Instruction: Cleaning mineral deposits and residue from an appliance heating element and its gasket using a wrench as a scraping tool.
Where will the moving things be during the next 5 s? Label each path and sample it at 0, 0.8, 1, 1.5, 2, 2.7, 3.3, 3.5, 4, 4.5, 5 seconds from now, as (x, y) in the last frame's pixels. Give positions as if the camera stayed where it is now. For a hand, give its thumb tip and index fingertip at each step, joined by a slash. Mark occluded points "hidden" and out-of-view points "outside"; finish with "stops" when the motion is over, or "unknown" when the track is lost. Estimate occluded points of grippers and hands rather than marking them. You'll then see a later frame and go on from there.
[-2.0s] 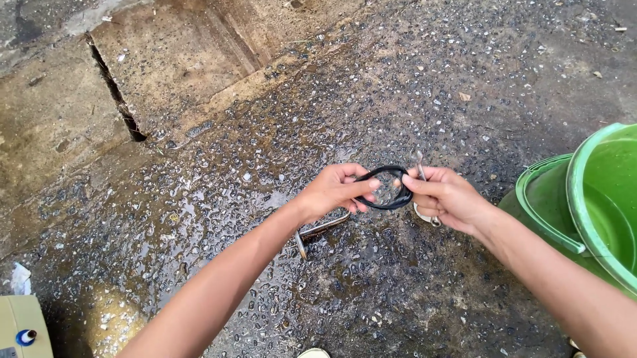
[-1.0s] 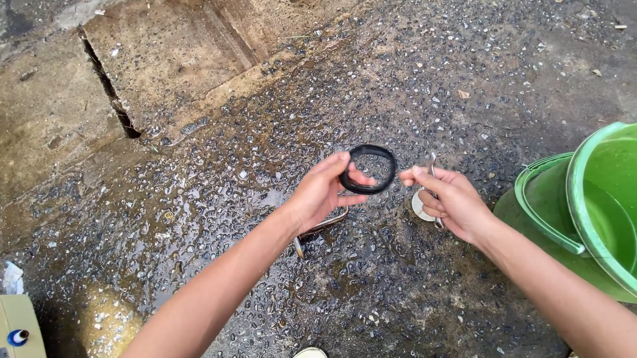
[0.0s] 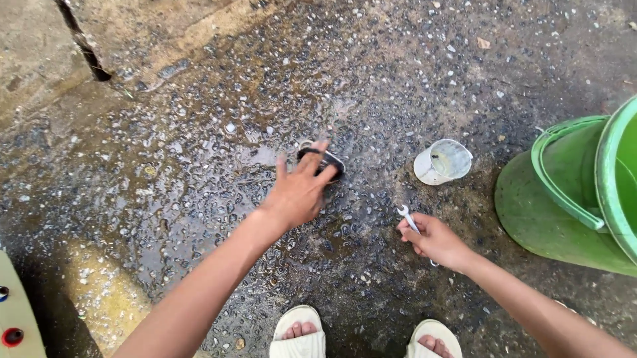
black rubber gasket ring: (322, 163) (329, 233) stops
small silver wrench: (415, 230) (416, 240) (417, 238) (437, 222) (416, 228) (389, 212) (428, 222) (436, 222) (428, 230) (446, 229) (424, 233)
metal heating element: (307, 149) (326, 195) (325, 193) (367, 215) (387, 207) (384, 205) (404, 214) (412, 220) (413, 226) (402, 209) (403, 209)
left hand: (312, 191)/(333, 173) (314, 238)/(307, 202) (316, 236)/(305, 205) (354, 240)/(353, 216) (352, 220)/(363, 229) (383, 240)/(366, 223) (386, 241)/(378, 225) (394, 252)/(383, 234) (399, 255)/(389, 220) (382, 239)/(374, 197) (385, 237)/(374, 205)
right hand: (407, 234)/(401, 233) (412, 236)/(407, 225) (422, 240)/(414, 235) (444, 230)/(430, 214) (423, 247)/(412, 235) (397, 223)/(393, 214) (434, 238)/(429, 218) (439, 234)/(438, 213) (436, 247)/(431, 236) (433, 251)/(426, 241) (415, 252)/(407, 240)

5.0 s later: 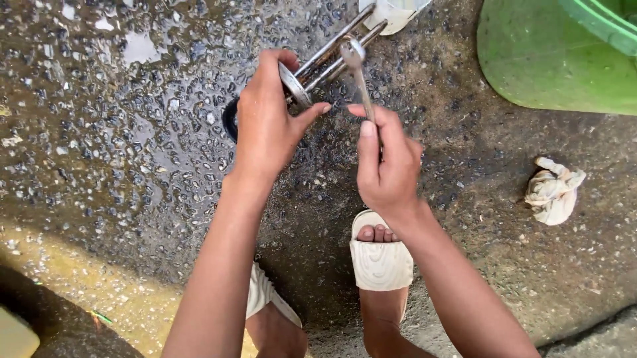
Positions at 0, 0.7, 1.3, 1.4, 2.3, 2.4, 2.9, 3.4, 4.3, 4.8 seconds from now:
small silver wrench: (363, 92) (350, 96) (374, 86) (359, 92) (331, 92) (333, 86) (339, 77) (333, 82) (345, 69) (367, 62)
metal heating element: (333, 58) (342, 54) (325, 53) (318, 61) (326, 72) (328, 68) (330, 68) (338, 64) (336, 61) (334, 59)
left hand: (316, 107)/(286, 60) (319, 108)/(292, 65) (310, 86)/(277, 52) (301, 89)/(269, 52) (290, 95)/(268, 69) (289, 92)/(269, 67) (286, 83)/(268, 59) (293, 79)/(277, 52) (298, 79)/(280, 48) (300, 76)/(282, 47)
right hand: (353, 122)/(340, 107) (359, 127)/(350, 101) (377, 116)/(370, 94) (372, 118)/(366, 98) (355, 121)/(345, 91) (354, 121)/(344, 90) (349, 113)/(341, 81) (361, 107)/(353, 75) (374, 103)/(368, 67) (385, 105)/(376, 72)

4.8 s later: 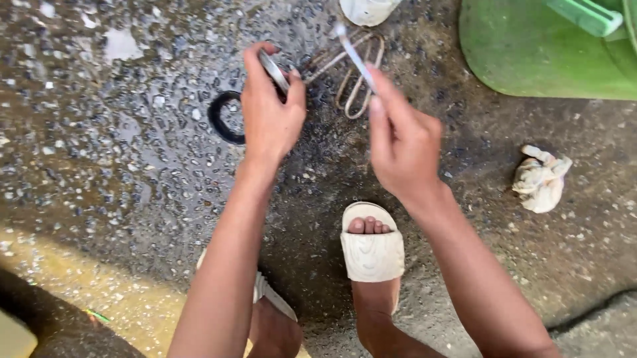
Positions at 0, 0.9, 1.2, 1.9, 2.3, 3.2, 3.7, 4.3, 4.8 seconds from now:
small silver wrench: (358, 64) (345, 65) (354, 72) (335, 82) (311, 72) (304, 77) (323, 70) (307, 68) (319, 64)
metal heating element: (328, 62) (325, 58) (315, 46) (310, 34) (304, 29) (299, 27) (298, 24) (298, 23) (301, 17)
left hand: (295, 79)/(277, 52) (296, 78)/(281, 47) (305, 79)/(293, 61) (310, 77)/(267, 48) (303, 78)/(257, 45) (297, 74)/(253, 43) (295, 73)/(252, 41) (299, 67)/(255, 42) (299, 67)/(257, 42)
right hand: (377, 106)/(368, 74) (369, 96)/(350, 74) (361, 106)/(341, 92) (336, 111)/(322, 112) (323, 105)/(313, 107) (321, 108)/(313, 113) (318, 98)/(309, 103) (326, 90)/(310, 100) (326, 97)/(313, 109)

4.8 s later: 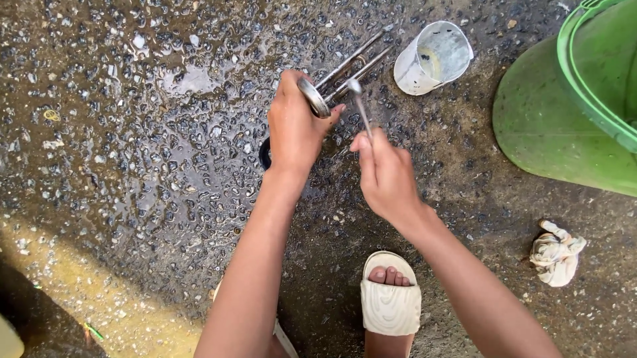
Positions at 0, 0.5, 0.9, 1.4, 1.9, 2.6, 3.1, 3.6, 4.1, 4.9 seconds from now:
small silver wrench: (362, 112) (374, 116) (348, 121) (352, 131) (385, 153) (381, 146) (374, 158) (361, 146) (366, 151) (354, 144)
metal heating element: (350, 70) (349, 72) (351, 71) (352, 87) (348, 105) (338, 102) (337, 103) (337, 104) (357, 123) (369, 128)
left hand: (340, 111)/(307, 86) (339, 109)/(308, 85) (340, 113)/(308, 89) (339, 126)/(314, 95) (340, 159)/(324, 119) (336, 161)/(314, 124) (332, 163)/(312, 127) (331, 165)/(312, 133) (302, 158)/(321, 121) (299, 135)/(320, 107)
right hand: (366, 142)/(351, 151) (368, 138)/(351, 148) (361, 144)/(346, 150) (362, 155)/(352, 161) (390, 170)/(374, 169) (367, 160)/(352, 160) (359, 171)/(346, 169) (359, 166)/(346, 168) (370, 160)/(361, 155) (374, 156)/(371, 160)

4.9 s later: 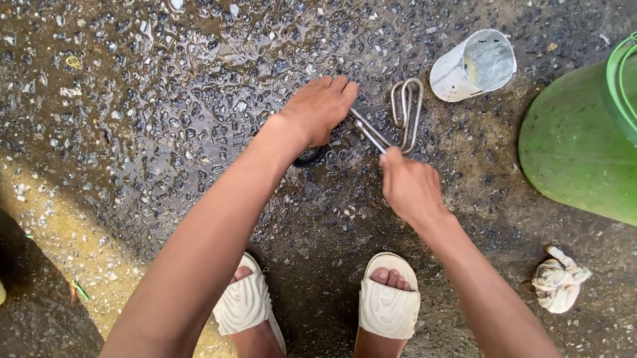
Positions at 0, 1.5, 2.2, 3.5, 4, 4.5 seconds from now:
small silver wrench: (373, 140) (378, 146) (381, 142) (412, 143) (448, 134) (467, 134)
metal heating element: (388, 127) (386, 124) (390, 125) (401, 91) (405, 102) (404, 102)
left hand: (316, 123)/(342, 98) (318, 120)/(343, 95) (321, 120)/(344, 97) (356, 93)/(364, 114) (350, 88)/(362, 118) (347, 81)/(361, 115)
right hand: (392, 156)/(387, 159) (393, 164)/(387, 173) (395, 166)/(390, 176) (423, 163)/(404, 161) (414, 149)/(395, 156) (422, 147)/(403, 161)

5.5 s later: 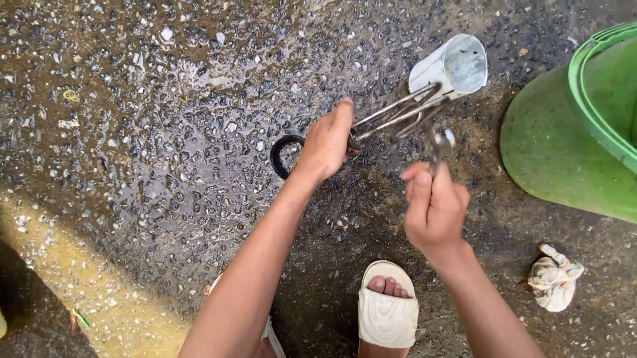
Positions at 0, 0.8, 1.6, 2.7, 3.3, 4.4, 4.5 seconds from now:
small silver wrench: (438, 154) (435, 164) (427, 164) (398, 144) (359, 143) (367, 146) (368, 147)
metal heating element: (395, 113) (394, 110) (395, 107) (397, 104) (370, 104) (366, 106) (367, 109)
left hand: (346, 99)/(357, 130) (351, 93)/(352, 129) (347, 89)/(349, 123) (354, 111)/(350, 112) (350, 156)/(322, 117) stops
right hand: (409, 163)/(394, 172) (400, 168)/(380, 171) (389, 166)/(377, 171) (406, 167)/(380, 181) (377, 162)/(367, 161) (373, 169)/(363, 170) (371, 165)/(361, 168)

